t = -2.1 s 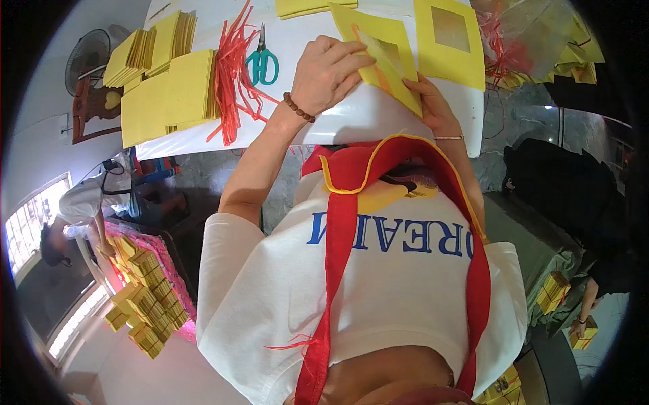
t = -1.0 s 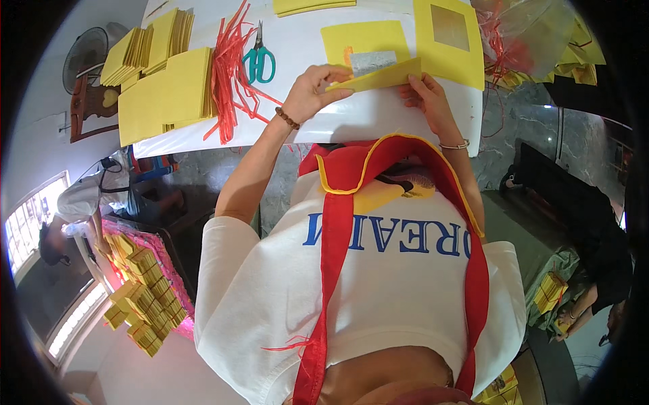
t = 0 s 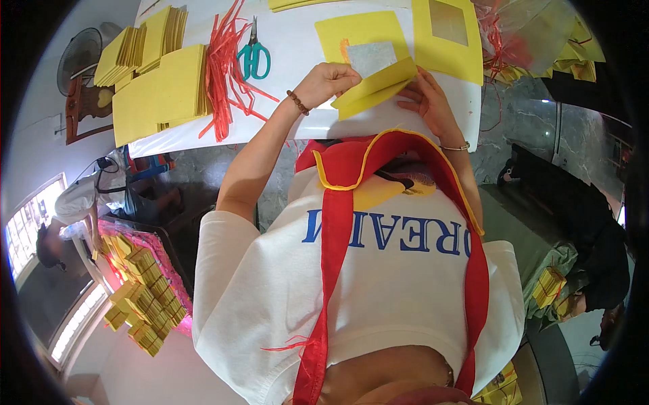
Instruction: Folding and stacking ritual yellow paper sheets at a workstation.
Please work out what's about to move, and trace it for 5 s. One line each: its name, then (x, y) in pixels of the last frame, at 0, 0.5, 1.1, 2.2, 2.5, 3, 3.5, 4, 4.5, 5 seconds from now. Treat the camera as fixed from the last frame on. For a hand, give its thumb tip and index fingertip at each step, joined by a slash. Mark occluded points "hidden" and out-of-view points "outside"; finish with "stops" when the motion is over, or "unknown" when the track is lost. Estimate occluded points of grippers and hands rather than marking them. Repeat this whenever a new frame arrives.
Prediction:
left hand: (356, 80)/(357, 86) (355, 87)/(358, 90) (354, 92)/(357, 94) (368, 57)/(368, 59) (364, 59)/(364, 64) (355, 58)/(360, 61) stops
right hand: (418, 77)/(408, 68) (424, 72)/(407, 66) (423, 72)/(405, 66) (372, 85)/(378, 68) (380, 80)/(383, 66) (394, 73)/(396, 55) (400, 66)/(391, 58) (395, 69)/(389, 62) unknown

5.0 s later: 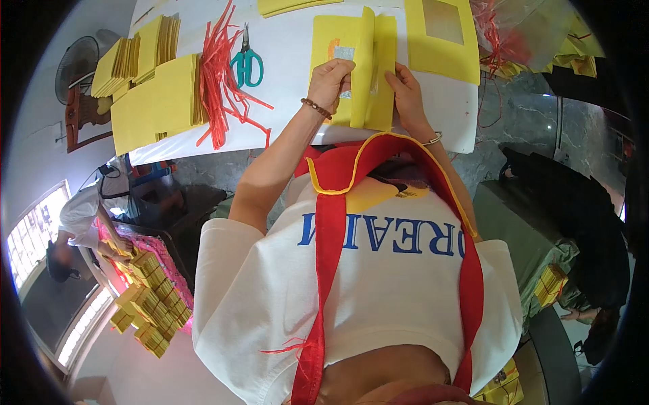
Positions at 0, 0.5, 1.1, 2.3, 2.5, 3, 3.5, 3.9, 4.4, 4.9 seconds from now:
left hand: (351, 63)/(355, 67) (351, 63)/(357, 66) (353, 64)/(358, 66) (357, 63)/(362, 68) (356, 63)/(361, 67) (357, 63)/(363, 67) (357, 63)/(362, 67) (356, 63)/(362, 67) (356, 66)/(362, 70) (360, 64)/(369, 67)
right hand: (388, 71)/(383, 62) (393, 67)/(385, 62) (387, 74)/(381, 61) (387, 72)/(380, 73) (385, 71)/(380, 74) (386, 69)/(380, 72) (388, 71)/(381, 72) (391, 72)/(399, 59) stops

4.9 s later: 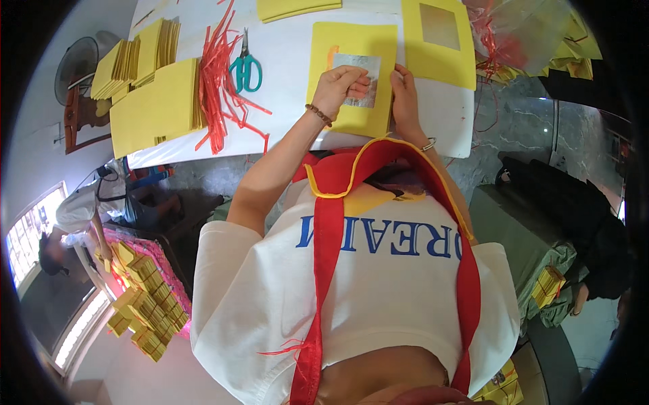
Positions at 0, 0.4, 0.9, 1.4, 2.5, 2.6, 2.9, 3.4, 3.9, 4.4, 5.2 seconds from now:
yellow paper stack with silver foil and orange stripe: (354, 78) (357, 72) (367, 70) stops
yellow paper sheets with dull foil square: (439, 33) (439, 33) (433, 34) (431, 33) (429, 33) (429, 33) (430, 33) (438, 35) (428, 35) (410, 24) (405, 35)
left hand: (356, 70)/(366, 74) (362, 79)/(367, 78) (368, 88)/(373, 84) (412, 72)/(413, 61) (424, 78)/(420, 61) (426, 81)/(421, 61) (422, 84)/(418, 64) (410, 34)/(398, 9) (399, 45)/(410, 39) (411, 39)/(408, 45) (414, 41)/(419, 48)
right hand: (392, 76)/(390, 67) (382, 79)/(382, 67) (447, 59)/(471, 55) (451, 62)/(469, 48) (473, 66)/(469, 61) (473, 66)/(467, 61) (473, 65)/(472, 56) (409, 61)/(410, 46) (451, 67)/(465, 61) (415, 68)/(419, 51) (450, 58)/(430, 51)

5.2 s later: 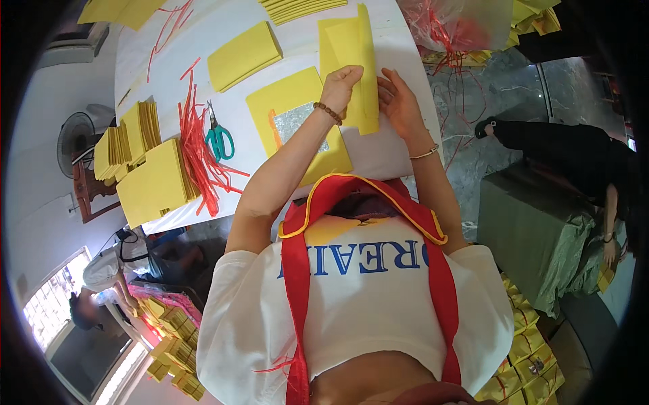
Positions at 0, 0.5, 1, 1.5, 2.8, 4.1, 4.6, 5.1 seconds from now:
yellow paper sheets with dull foil square: (350, 63) (351, 64) (327, 68) (317, 64) (356, 59) (380, 70) stops
yellow paper sheet with orange stripe: hidden (383, 64) (374, 66) (384, 76) (423, 95) (444, 108) (468, 127) (470, 101)
plain yellow paper sheet: hidden hidden hidden hidden hidden (329, 72) (304, 72) (343, 72)
left hand: (359, 67)/(367, 71) (362, 68)/(369, 74) (323, 63)/(325, 65) (311, 60)/(308, 55) (391, 56)/(386, 37) (313, 51)/(315, 34) (281, 59)/(278, 35) (374, 94)/(382, 79)
right hand: (397, 71)/(380, 70) (384, 77)/(377, 71) (392, 84)/(382, 77) (413, 97)/(408, 85) (433, 121)/(440, 111) (470, 128)/(469, 124) (496, 131)/(496, 117) (498, 123)/(497, 106)

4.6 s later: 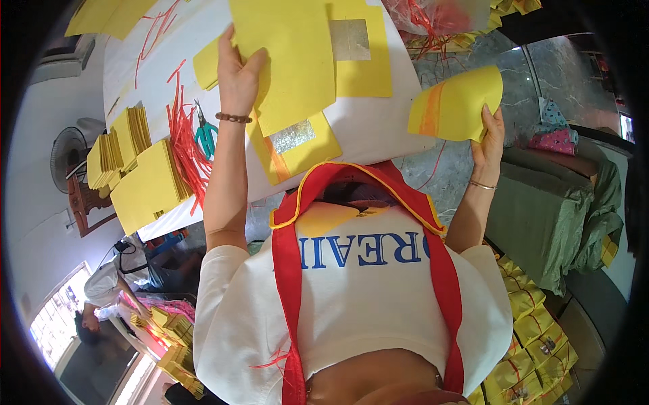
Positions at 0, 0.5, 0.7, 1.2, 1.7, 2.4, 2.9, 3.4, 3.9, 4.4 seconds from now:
yellow paper sheets with dull foil square: (353, 45) (353, 45) (353, 45) (336, 27) (315, 3) outside (345, 17) (354, 36) (315, 38) (315, 38)
yellow paper sheet with orange stripe: (456, 104) (455, 79) (456, 82) (443, 86) (411, 51) (373, 45) (389, 57) hidden hidden hidden
plain yellow paper sheet: (287, 59) (326, 60) (335, 58) (317, 62) (294, 35) (294, 31) (310, 57) (314, 25) (223, 85) (333, 74)
left hand: (264, 48)/(260, 26) (359, 79)/(366, 64) (365, 88)/(374, 70) (360, 73)/(366, 57) (319, 46)/(312, 28) (318, 37)/(315, 20) (364, 61)/(363, 40) (318, 45)/(311, 26) (180, 78)/(172, 66) (364, 94)/(341, 50)
right hand: (485, 106)/(483, 92) (485, 98)/(483, 82) (483, 106)/(481, 91) (471, 99)/(468, 85) (432, 66)/(427, 52) (399, 62)/(399, 54) (396, 59)/(393, 52) (395, 37)/(378, 39) (356, 27)/(355, 17) (374, 64)/(359, 50)

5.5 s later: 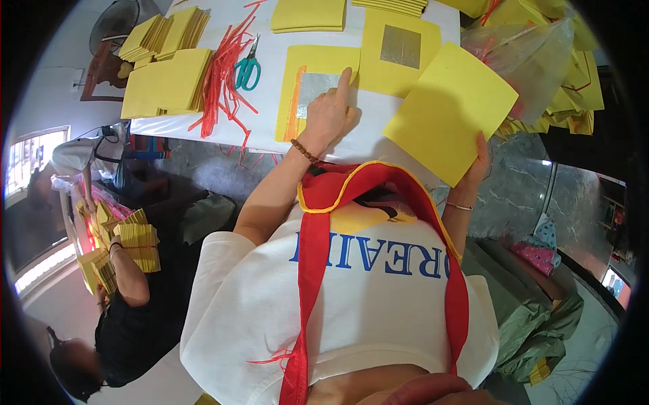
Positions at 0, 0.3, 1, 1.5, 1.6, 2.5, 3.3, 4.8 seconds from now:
yellow paper stack with silver foil and orange stripe: (316, 93) (313, 88) (317, 93) (316, 90) (313, 90) (261, 78) (316, 93) (315, 94)
plain yellow paper sheet: (451, 111) (444, 109) (436, 111) (423, 99) (416, 93) (318, 95) hidden hidden
left hand: (348, 108)/(345, 74) (327, 97)/(326, 90) (315, 93)/(320, 97) (283, 91)/(290, 96) (276, 90)/(282, 95) (233, 76)/(240, 79) (338, 95)/(334, 101) (299, 88)/(296, 81)
right hand: (479, 134)/(467, 118) (473, 130)/(459, 115) (467, 131)/(454, 116) (457, 115)/(443, 101) (448, 106)/(432, 93) (345, 85)/(336, 81) (349, 95)/(349, 79) (354, 102)/(358, 92)

